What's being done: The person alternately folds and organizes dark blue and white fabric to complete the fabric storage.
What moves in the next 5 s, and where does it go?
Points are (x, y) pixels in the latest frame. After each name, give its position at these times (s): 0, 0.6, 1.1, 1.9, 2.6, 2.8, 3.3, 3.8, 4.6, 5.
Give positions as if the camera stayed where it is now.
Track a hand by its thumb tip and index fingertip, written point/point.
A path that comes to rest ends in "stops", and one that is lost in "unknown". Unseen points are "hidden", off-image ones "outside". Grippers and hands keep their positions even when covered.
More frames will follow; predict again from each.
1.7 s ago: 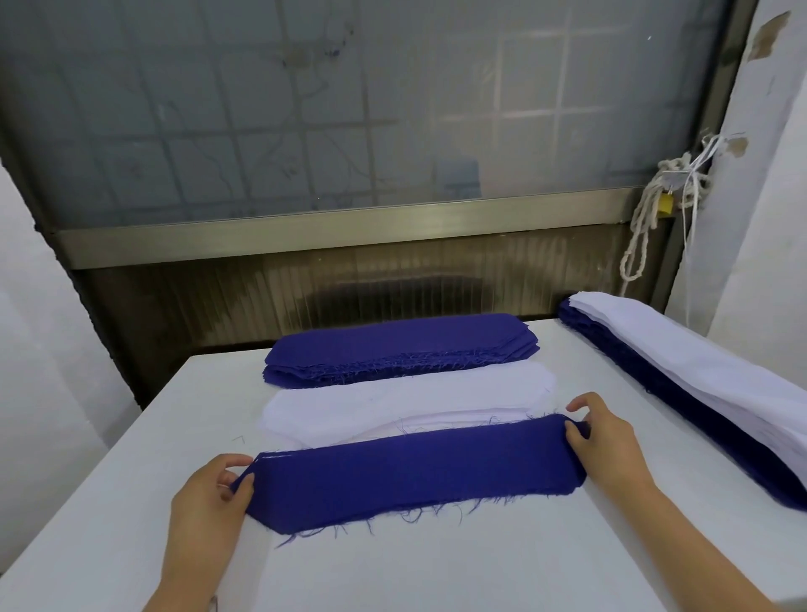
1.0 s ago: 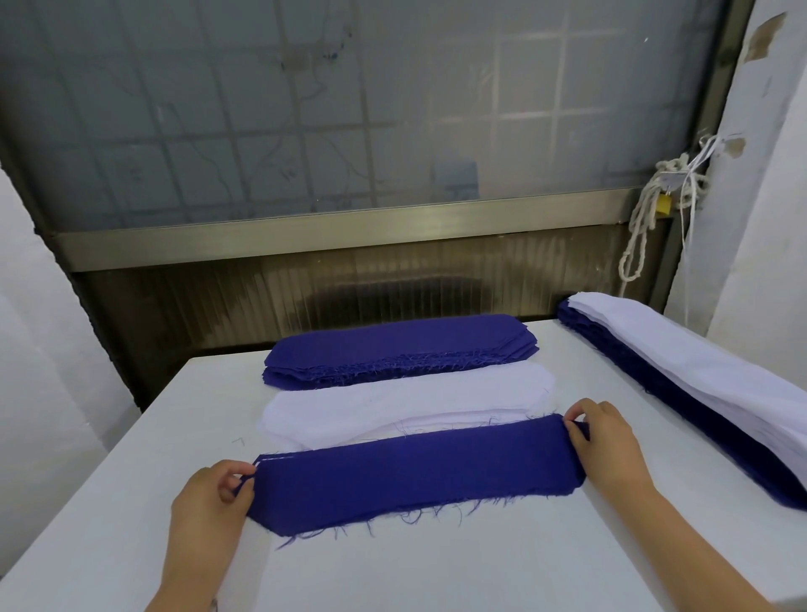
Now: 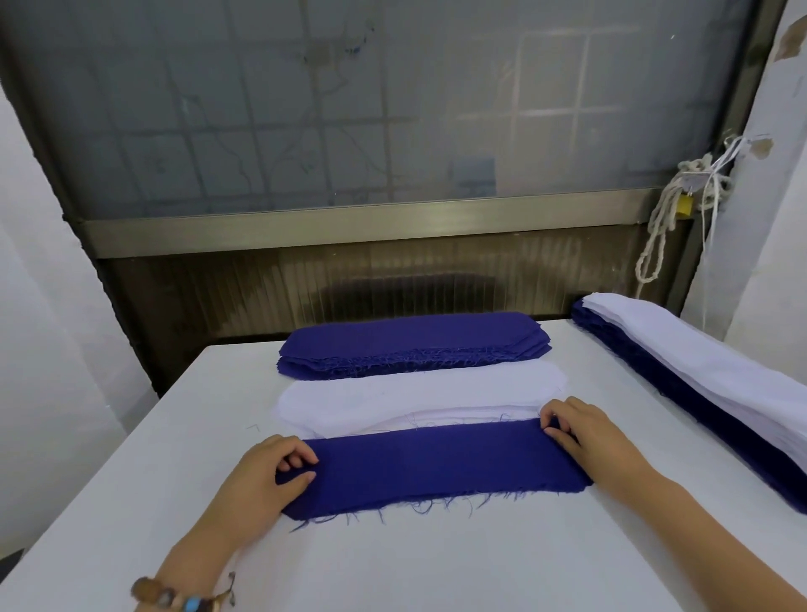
dark blue fabric strip: (414, 334) (414, 334) (414, 334) (399, 333) (396, 332) (395, 332) (398, 333) (405, 331) (410, 337) (406, 330)
left hand: (307, 478)/(315, 472) (376, 342)/(371, 323) (336, 336)/(309, 326) (298, 340)/(288, 325) (282, 334)/(281, 335) (278, 331)/(280, 334) (292, 326)/(286, 319) (298, 335)/(307, 330) (295, 329)/(301, 330) (291, 329)/(285, 331)
right hand: (549, 427)/(545, 432) (433, 337)/(426, 327) (399, 340)/(408, 335) (401, 340)/(410, 333) (402, 341)/(409, 333) (402, 340)/(409, 334) (401, 342)/(411, 333) (403, 338)/(415, 299) (514, 323)/(526, 324) (524, 312)/(528, 317)

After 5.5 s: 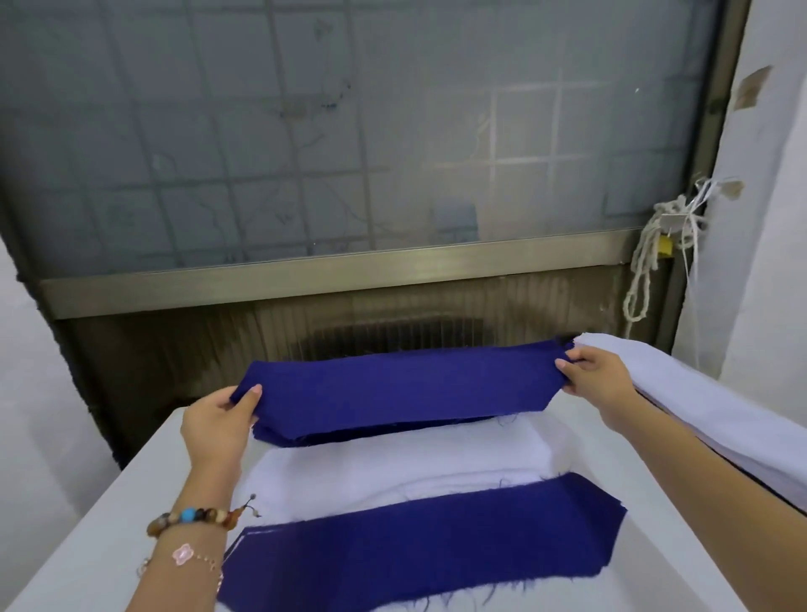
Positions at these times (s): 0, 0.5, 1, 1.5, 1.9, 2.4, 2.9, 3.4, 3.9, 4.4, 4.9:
dark blue fabric strip: (403, 389) (415, 506) (417, 537) (421, 536) (424, 542) (421, 542) (422, 544) stops
left hand: (253, 386)/(254, 390) (239, 508)/(239, 517) (246, 538)/(246, 528) (232, 549)/(246, 520) (227, 546)/(234, 530) (226, 558)/(241, 543) (226, 561)/(244, 548) (254, 551)/(276, 538) (304, 576)/(284, 557) (365, 449)/(363, 455) (384, 450)/(383, 440)
right hand: (557, 363)/(562, 364) (587, 464)/(590, 469) (575, 479)/(582, 486) (591, 481)/(584, 483) (591, 481)/(585, 468) (598, 497)/(583, 487) (606, 498)/(587, 492) (566, 498)/(560, 498) (545, 516)/(553, 511) (438, 444)/(435, 441) (392, 451)/(392, 445)

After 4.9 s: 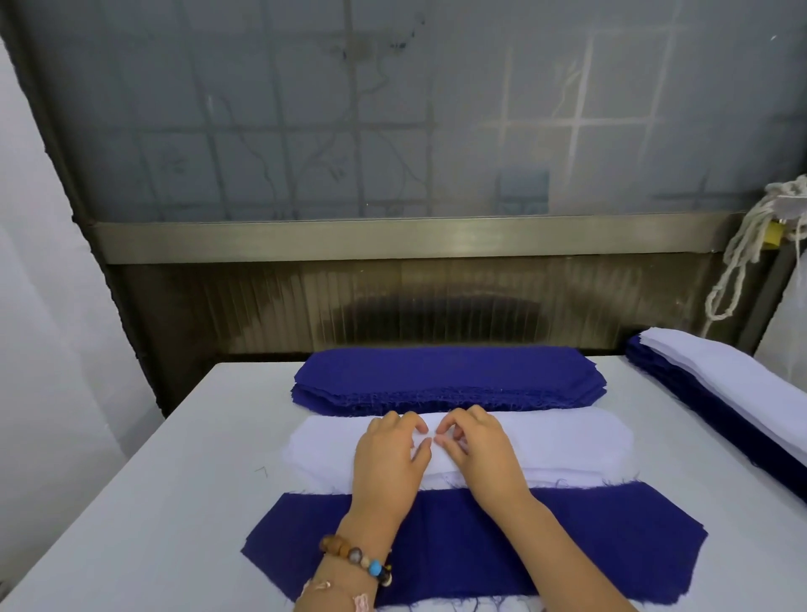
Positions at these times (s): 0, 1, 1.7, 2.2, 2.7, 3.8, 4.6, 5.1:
white fabric strip: (454, 442) (453, 441) (453, 439) (456, 440) (455, 440) (459, 497) (459, 526) (460, 528)
left hand: (430, 431)/(428, 420) (409, 427)/(406, 428) (400, 432)/(406, 429) (386, 432)/(377, 418) (312, 436)/(296, 434) (281, 464)/(285, 468) (282, 509)/(285, 494) (278, 502)/(270, 492)
right hand: (436, 433)/(437, 427) (434, 432)/(437, 402) (477, 422)/(479, 408) (572, 424)/(581, 418) (603, 421)/(621, 418) (665, 485)/(665, 484) (665, 511)/(669, 506) (675, 512)/(673, 506)

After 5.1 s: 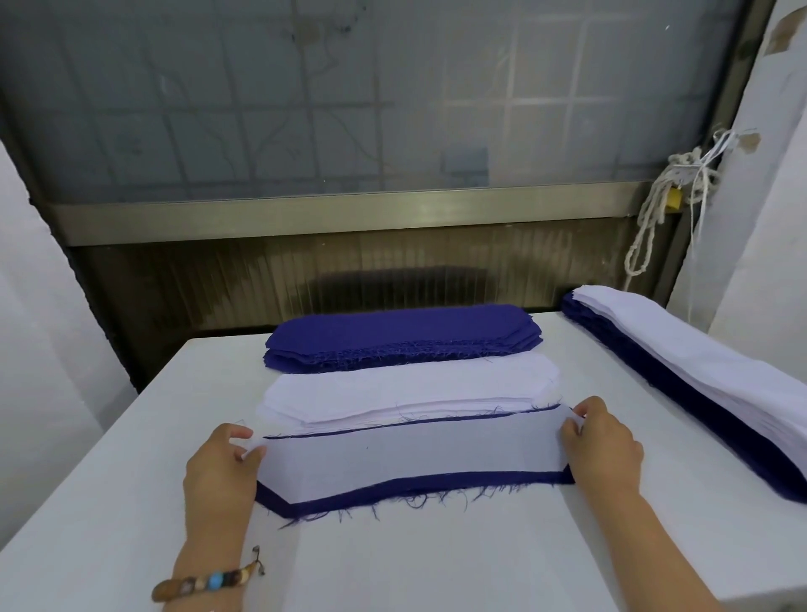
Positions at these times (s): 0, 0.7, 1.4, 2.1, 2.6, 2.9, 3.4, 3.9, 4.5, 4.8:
left hand: (257, 444)/(249, 436) (241, 451)/(242, 440) (340, 460)/(323, 463) (346, 437)/(330, 442) (396, 379)/(392, 374) (393, 379)/(386, 356) (395, 375)/(392, 362) (400, 382)/(395, 386) (396, 374)/(391, 375) (386, 373)/(384, 377)
right hand: (583, 422)/(583, 419) (589, 421)/(590, 422) (509, 432)/(507, 434) (504, 412)/(503, 420) (425, 375)/(426, 372) (424, 375)/(423, 362) (426, 373)/(424, 349) (431, 376)/(422, 351) (435, 372)/(430, 356) (431, 375)/(426, 345)

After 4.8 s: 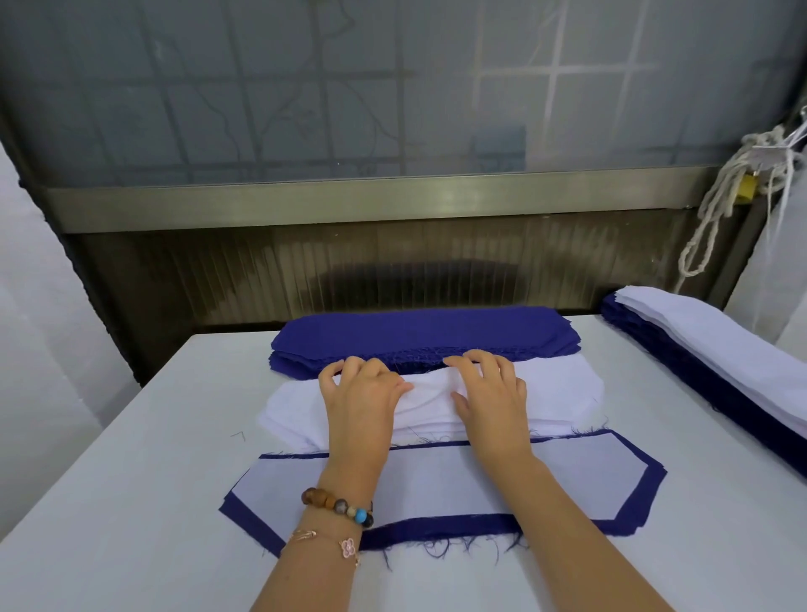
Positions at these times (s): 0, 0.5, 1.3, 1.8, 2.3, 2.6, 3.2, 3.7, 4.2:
white fabric strip: (431, 394) (432, 398) (436, 394) (434, 397) (432, 381) (436, 392) (440, 459) (441, 473) (442, 474)
left hand: (404, 384)/(401, 389) (402, 383)/(393, 381) (314, 397)/(293, 396) (299, 396)/(278, 393) (283, 369)/(274, 369) (281, 371)/(276, 374) (271, 441)/(275, 452) (274, 463)/(257, 441) (258, 473)/(250, 451)
right hand: (455, 388)/(449, 353) (461, 383)/(456, 364) (578, 392)/(582, 381) (588, 381)/(595, 379) (595, 368)/(604, 363) (616, 383)/(617, 378) (647, 450)/(634, 448) (638, 462)/(637, 456) (633, 459)/(644, 444)

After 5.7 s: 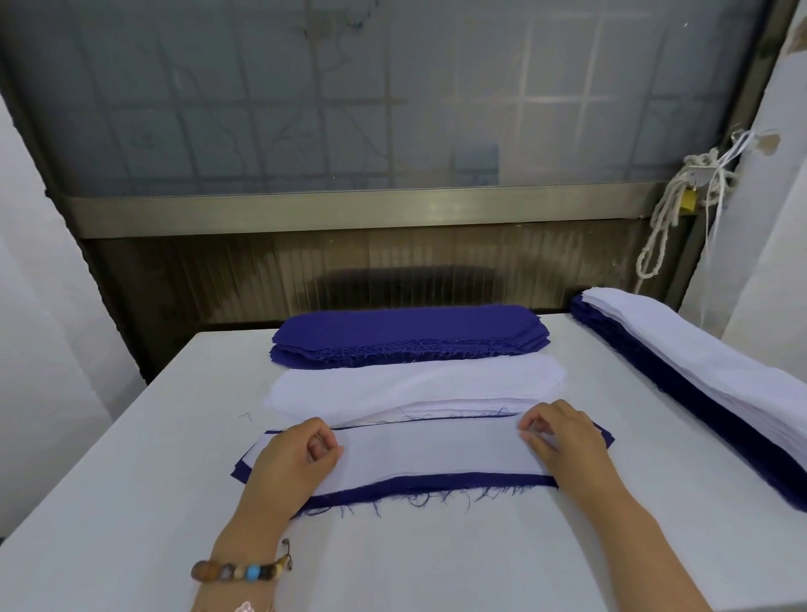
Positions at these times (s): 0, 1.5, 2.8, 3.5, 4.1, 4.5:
left hand: (337, 449)/(331, 454) (375, 316)/(367, 302) (382, 322)/(382, 322) (387, 317)/(382, 306) (313, 325)/(299, 318) (294, 328)/(285, 328)
right hand: (526, 435)/(522, 433) (406, 318)/(411, 301) (397, 320)/(405, 308) (402, 327)/(410, 309) (490, 316)/(498, 304) (512, 318)/(526, 318)

